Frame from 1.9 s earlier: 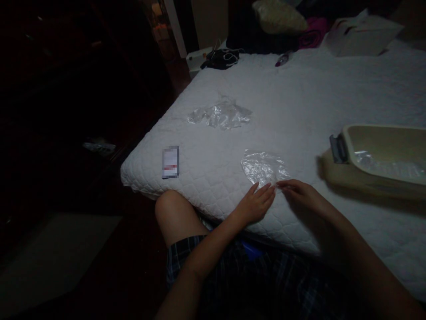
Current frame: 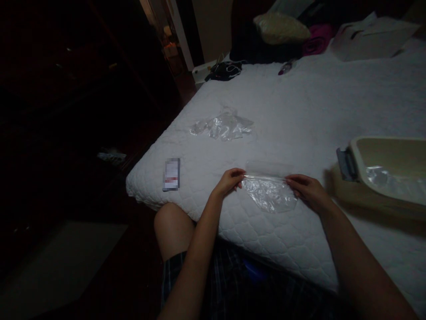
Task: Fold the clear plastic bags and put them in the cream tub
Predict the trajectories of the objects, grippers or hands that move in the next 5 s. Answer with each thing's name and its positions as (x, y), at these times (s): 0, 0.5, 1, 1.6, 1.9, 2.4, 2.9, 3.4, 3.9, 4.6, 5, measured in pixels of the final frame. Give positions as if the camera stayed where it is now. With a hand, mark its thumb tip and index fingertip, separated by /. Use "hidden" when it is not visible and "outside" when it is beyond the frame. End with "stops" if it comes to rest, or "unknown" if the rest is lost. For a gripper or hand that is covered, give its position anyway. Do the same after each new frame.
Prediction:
clear plastic glove-shaped bag: (268, 191) (269, 192) (269, 192) (270, 194) (269, 195) (271, 192) (272, 195) (273, 193) (272, 201) (270, 206) (270, 206)
left hand: (246, 177)/(245, 174) (243, 178)/(246, 176) (246, 179)/(247, 174) (241, 176)/(238, 185) (249, 188)/(245, 197) (252, 185)/(248, 184) (254, 189)/(248, 185) (253, 189)/(251, 186) (250, 194)/(253, 192) (251, 197)/(254, 194) (254, 217)/(261, 200)
right hand: (286, 181)/(286, 179) (288, 184)/(286, 182) (287, 186)/(284, 182) (300, 187)/(300, 196) (294, 193)/(295, 196) (293, 191)/(293, 196) (291, 193)/(291, 193) (291, 193)/(289, 190) (297, 195)/(291, 190) (253, 226)/(259, 205) (254, 225)/(259, 207)

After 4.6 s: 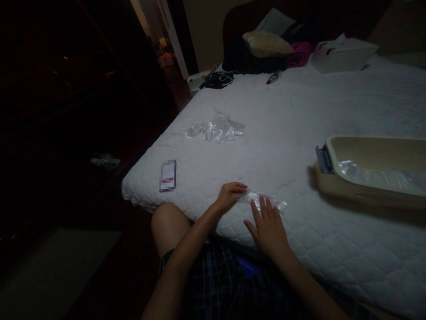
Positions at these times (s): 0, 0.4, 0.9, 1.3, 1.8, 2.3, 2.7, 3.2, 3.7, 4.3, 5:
clear plastic glove-shaped bag: (262, 201) (261, 201) (256, 201) (256, 199) (251, 189) (249, 186) (248, 187) (248, 187) (251, 188) (249, 179) (248, 178)
left hand: (244, 193)/(247, 191) (247, 211)/(252, 195) unknown
right hand: (246, 220)/(251, 201) (247, 220)/(252, 202) (259, 213)/(266, 196) (267, 210)/(267, 195) (265, 184)/(262, 179) (263, 188)/(259, 179) (258, 197)/(251, 191) (260, 195)/(251, 187) (260, 195)/(251, 190) (256, 188)/(255, 189) (253, 187)/(253, 182)

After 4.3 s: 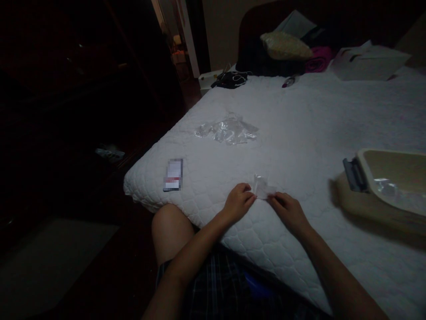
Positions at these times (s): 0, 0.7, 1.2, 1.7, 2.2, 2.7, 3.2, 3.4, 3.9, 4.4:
clear plastic glove-shaped bag: (262, 188) (261, 186) (262, 185) (259, 186) (262, 186) (262, 186) (261, 186) (261, 187) (262, 188) (268, 199)
left hand: (257, 198)/(256, 198) (257, 196)/(254, 197) (256, 192)/(253, 195) (255, 191)/(253, 194) (258, 196)/(260, 192) (257, 194)/(259, 186) (256, 194)/(258, 185) (258, 198)/(259, 186) (258, 190)/(255, 192) (265, 197)/(261, 196)
right hand: (269, 198)/(267, 199) (266, 197)/(266, 191) (268, 192)/(269, 195) (266, 189)/(271, 194) (265, 190)/(271, 195) (270, 191)/(268, 187) (268, 199)/(262, 190) (271, 194)/(267, 190) (282, 190)/(278, 187) (272, 193)/(273, 193)

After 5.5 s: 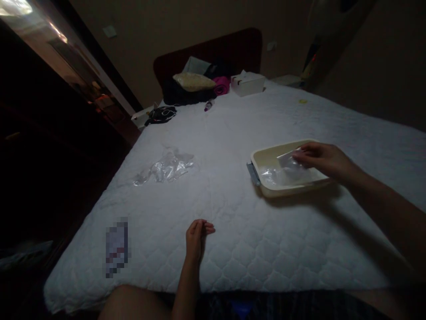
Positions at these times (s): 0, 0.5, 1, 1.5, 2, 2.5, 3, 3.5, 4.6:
clear plastic glove-shaped bag: (292, 164) (313, 166) (307, 172) (298, 174) (301, 172) hidden hidden hidden hidden
left hand: (205, 219)/(208, 221) (206, 216)/(207, 220) (207, 215)/(208, 220) (207, 215)/(207, 219) (207, 215)/(207, 220) (204, 217)/(208, 221) (188, 221)/(194, 223) (182, 181)/(185, 179) (180, 213)/(181, 218)
right hand: (286, 160)/(289, 157) (316, 160)/(318, 153) (311, 166)/(311, 167) (308, 176)/(307, 174) (309, 172)/(309, 173) (216, 201)/(211, 199) (196, 207)/(194, 201) (197, 206)/(195, 202) (195, 210)/(195, 203)

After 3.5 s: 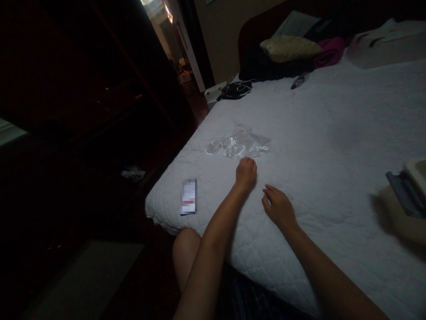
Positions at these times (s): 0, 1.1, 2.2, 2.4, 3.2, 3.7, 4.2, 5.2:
clear plastic glove-shaped bag: hidden (261, 194) (272, 205) (274, 208) (262, 202) (267, 216) (277, 235) (269, 206)
left hand: (255, 163)/(257, 163) (249, 195)/(248, 200) (264, 202)/(265, 210) (248, 192)/(259, 201) (239, 188)/(245, 191) (229, 187)/(248, 194) (270, 215)/(269, 213) (242, 190)/(246, 193)
right hand: (265, 196)/(262, 191) (267, 200)/(267, 192) (284, 197)/(284, 200) (285, 196)/(283, 197) (290, 200)/(284, 197) (282, 201)/(284, 200) (277, 203)/(276, 202) (292, 197)/(284, 187)

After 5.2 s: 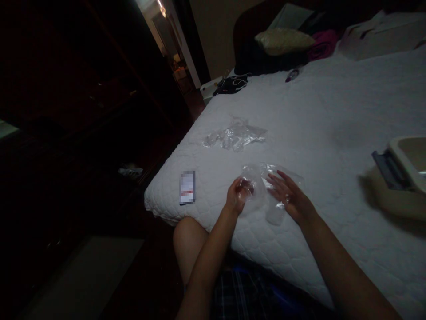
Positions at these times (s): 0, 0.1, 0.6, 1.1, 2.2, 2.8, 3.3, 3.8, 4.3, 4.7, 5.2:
clear plastic glove-shaped bag: (265, 190) (264, 192) (274, 219) (271, 220) (286, 212) (280, 208) (281, 205) (277, 206) (282, 209) (282, 207) (278, 207)
left hand: (239, 177)/(243, 181) (233, 176)/(243, 182) (241, 176)/(254, 187) (247, 177)/(260, 195) (253, 188)/(262, 178) (254, 180)/(257, 179) (251, 187)/(251, 181) (255, 195)/(260, 188) (255, 198)/(259, 189) (254, 197)/(257, 189) (249, 195)/(252, 191)
right hand: (286, 180)/(278, 172) (282, 180)/(278, 174) (281, 186)/(278, 178) (277, 186)/(274, 177) (299, 176)/(286, 165) (292, 175)/(291, 173) (290, 170)/(288, 161) (281, 192)/(278, 178) (321, 172)/(313, 171) (340, 184)/(337, 183) (305, 197)/(307, 196)

